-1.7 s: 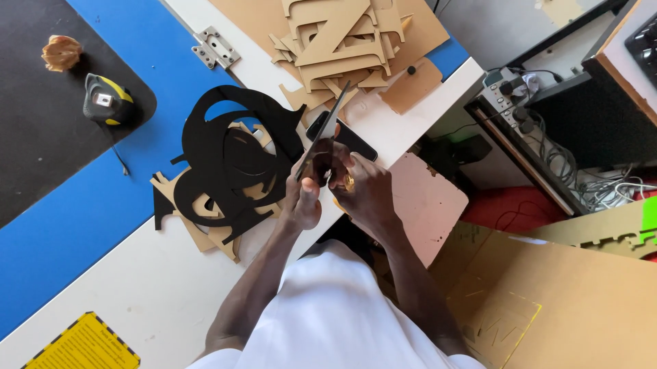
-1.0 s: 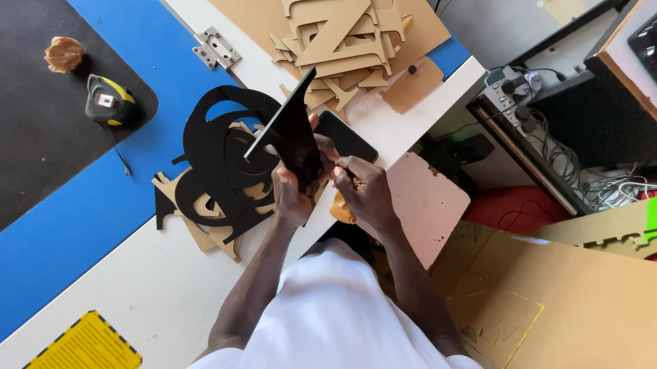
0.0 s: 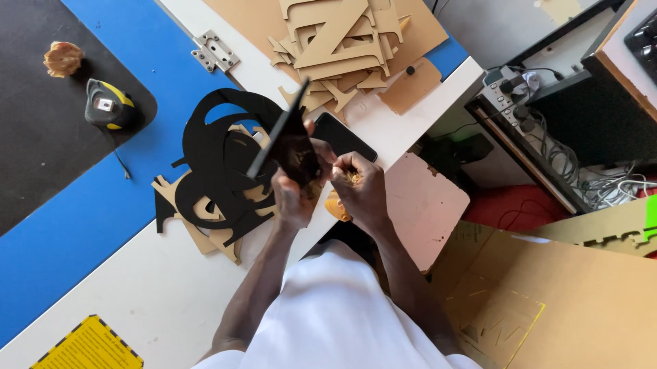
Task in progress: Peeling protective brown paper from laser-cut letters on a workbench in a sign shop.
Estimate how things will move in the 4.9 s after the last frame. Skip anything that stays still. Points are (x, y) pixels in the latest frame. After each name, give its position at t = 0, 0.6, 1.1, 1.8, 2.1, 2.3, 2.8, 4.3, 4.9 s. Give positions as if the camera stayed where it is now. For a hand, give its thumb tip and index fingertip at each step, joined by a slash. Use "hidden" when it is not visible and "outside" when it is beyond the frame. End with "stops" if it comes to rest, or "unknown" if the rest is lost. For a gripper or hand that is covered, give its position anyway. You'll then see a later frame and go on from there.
black acrylic letter I with brown backing: (291, 149) (233, 114) (241, 165) stops
black acrylic letter N with brown backing: (335, 33) (335, 33) (335, 33) (335, 33) (335, 33) (335, 33) (335, 33) (338, 24) (331, 74)
crumpled brown paper wad: (342, 200) (353, 199) (361, 172) (347, 183) (337, 173) (330, 166) (332, 169) outside outside
left hand: (277, 179)/(309, 123) (240, 150)/(225, 105) (321, 183)/(323, 140) (339, 161)/(340, 133) (362, 192)/(360, 163) (299, 153)/(315, 142) (307, 149)/(322, 146) (339, 62)/(318, 17) (354, 126)/(353, 105)
right hand: (336, 172)/(335, 173) (357, 166)/(369, 162) (380, 151)/(382, 147) (349, 165)/(338, 167) (352, 152)/(344, 147) (333, 158)/(322, 144) (325, 169)/(323, 184) (359, 139)/(351, 134) (354, 115)/(356, 97)

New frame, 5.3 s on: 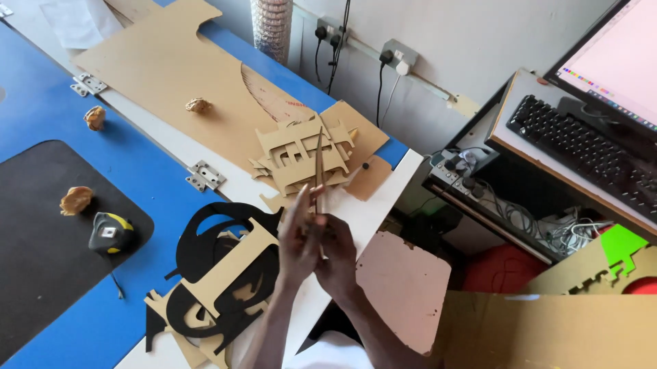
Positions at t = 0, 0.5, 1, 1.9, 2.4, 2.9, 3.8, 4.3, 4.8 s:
black acrylic letter N with brown backing: (319, 195) (344, 224) (370, 233) (374, 235) (367, 232) (355, 238) (341, 230) (322, 224) (317, 235)
brown protective paper strip: hidden hidden hidden hidden hidden (338, 236) (324, 241) (327, 262) (317, 255)
left hand: (322, 218)/(306, 185) (294, 234)/(313, 202) (332, 259)/(347, 223) (337, 267)/(351, 231) (350, 261)/(356, 225) (328, 232)/(350, 246) (302, 225)/(324, 225) (261, 208)/(289, 224) (296, 196)/(310, 210)
right hand: (303, 236)/(306, 228) (339, 229)/(343, 226) (356, 225)/(358, 222) (361, 230)/(363, 233) (365, 227)/(364, 226) (351, 241)/(349, 246) (332, 244)/(328, 245) (364, 245)/(360, 247) (310, 264)/(308, 267)

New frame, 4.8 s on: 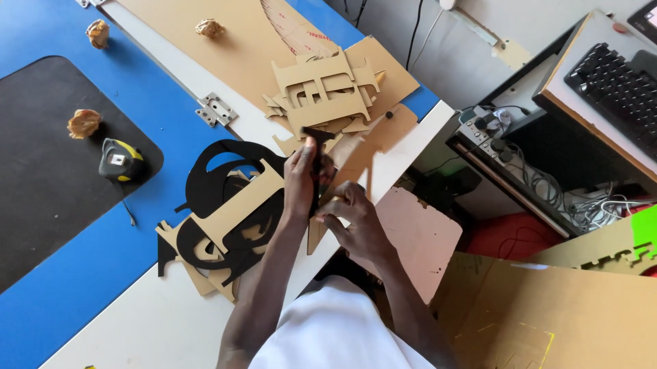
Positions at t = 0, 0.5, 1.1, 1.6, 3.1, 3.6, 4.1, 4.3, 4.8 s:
black acrylic letter N with brown backing: (331, 184) (348, 203) (351, 207) (348, 211) (335, 221) (339, 227) stops
brown protective paper strip: (328, 206) (367, 179) (364, 184) (367, 213) (353, 183) (357, 192) (359, 193) (360, 194) (354, 186)
left hand: (311, 140)/(325, 158) (357, 196)/(359, 155) (347, 196)/(359, 210) (333, 199)/(349, 212) (338, 194)/(358, 182) (351, 200)/(363, 180) (352, 201)/(370, 193) (349, 202)/(367, 188) (344, 196)/(359, 177)
right hand: (320, 214)/(318, 217) (362, 182)/(362, 183) (361, 193)/(368, 190) (370, 194)/(355, 183) (363, 180)/(358, 181) (363, 182)/(356, 179) (367, 183)/(358, 184) (368, 183)/(361, 184) (368, 187)/(360, 170)

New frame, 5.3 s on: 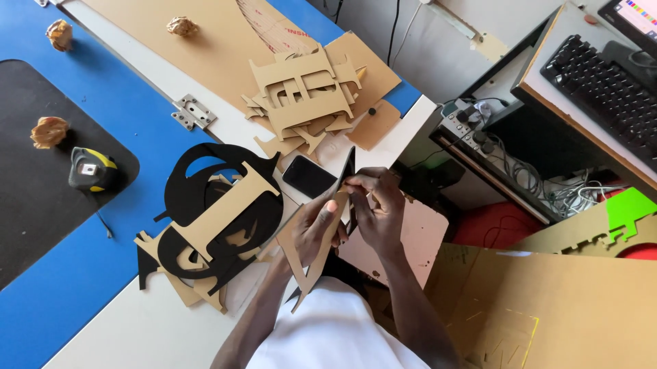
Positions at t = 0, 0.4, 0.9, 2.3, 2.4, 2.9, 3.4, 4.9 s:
black acrylic letter N with brown backing: (330, 225) (334, 225) (331, 227) (319, 216) (317, 214) (297, 192) (257, 177) (227, 195)
brown protective paper strip: (343, 196) (348, 198) (345, 194) (331, 200) (327, 202) (325, 205) (323, 212) (317, 198)
left hand: (338, 204)/(349, 180) (339, 209)/(353, 184) (340, 205)/(351, 180) (311, 195)/(332, 168) (311, 195)/(327, 167) (280, 167)/(307, 172) (228, 158)/(266, 162) (284, 189)/(298, 174)
right hand: (351, 183)/(348, 179) (355, 186)/(348, 187) (350, 183)/(347, 181) (343, 197)/(335, 201) (340, 198)/(331, 203) (343, 202)/(339, 210) (359, 199)/(358, 202) (306, 200)/(311, 186)

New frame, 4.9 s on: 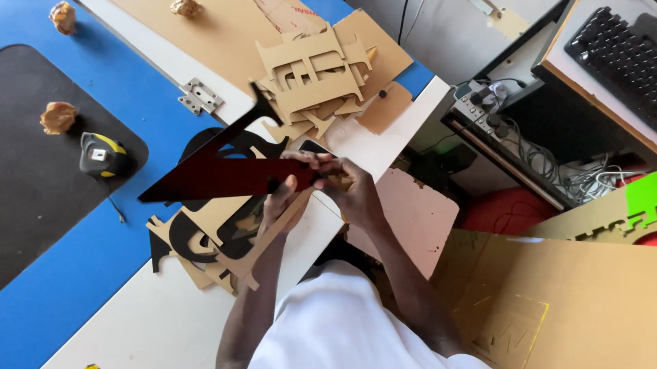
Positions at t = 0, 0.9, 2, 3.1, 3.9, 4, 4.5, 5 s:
black acrylic letter N with brown backing: (236, 178) (222, 208) (215, 211) (233, 179) (258, 192) (283, 205) (252, 229) (245, 214)
brown protective paper strip: (326, 181) (319, 193) (319, 196) (328, 199) (334, 204) (355, 229) (358, 224) (350, 213)
left hand: (293, 172)/(307, 158) (284, 202)/(302, 178) (291, 200)/(304, 178) (309, 181)/(317, 164) (330, 204)/(338, 169) (338, 211)/(348, 172) (317, 226)/(332, 177) (316, 186)/(304, 151)
right hand: (315, 184)/(321, 170) (323, 194)/(320, 193) (327, 198)/(324, 197) (327, 196)/(328, 195) (330, 204)/(326, 209) (329, 207)/(332, 208) (338, 204)/(337, 204) (342, 183)/(338, 179)

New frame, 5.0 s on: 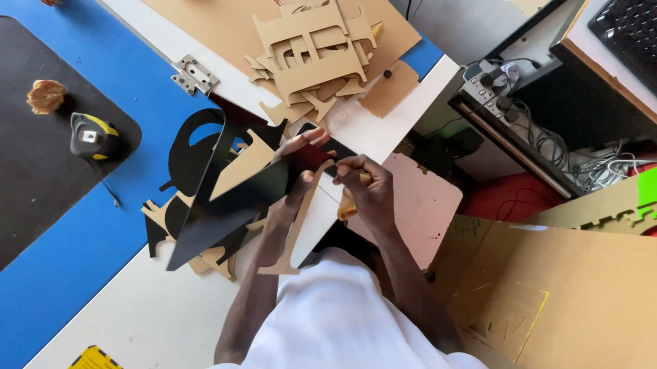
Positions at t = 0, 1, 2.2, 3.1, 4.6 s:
black acrylic letter N with brown backing: (238, 203) (276, 226) (234, 203) (214, 192) (233, 175)
brown protective paper strip: (349, 201) (350, 196) (332, 209) (305, 210) (330, 208)
left hand: (313, 173)/(301, 136) (339, 188)/(330, 157) (262, 146)/(241, 125) (233, 130)/(207, 113) (279, 152)/(270, 117)
right hand: (341, 169)/(338, 165) (342, 171)/(342, 172) (331, 188)/(335, 187) (310, 206)/(303, 213) (320, 201)/(308, 193)

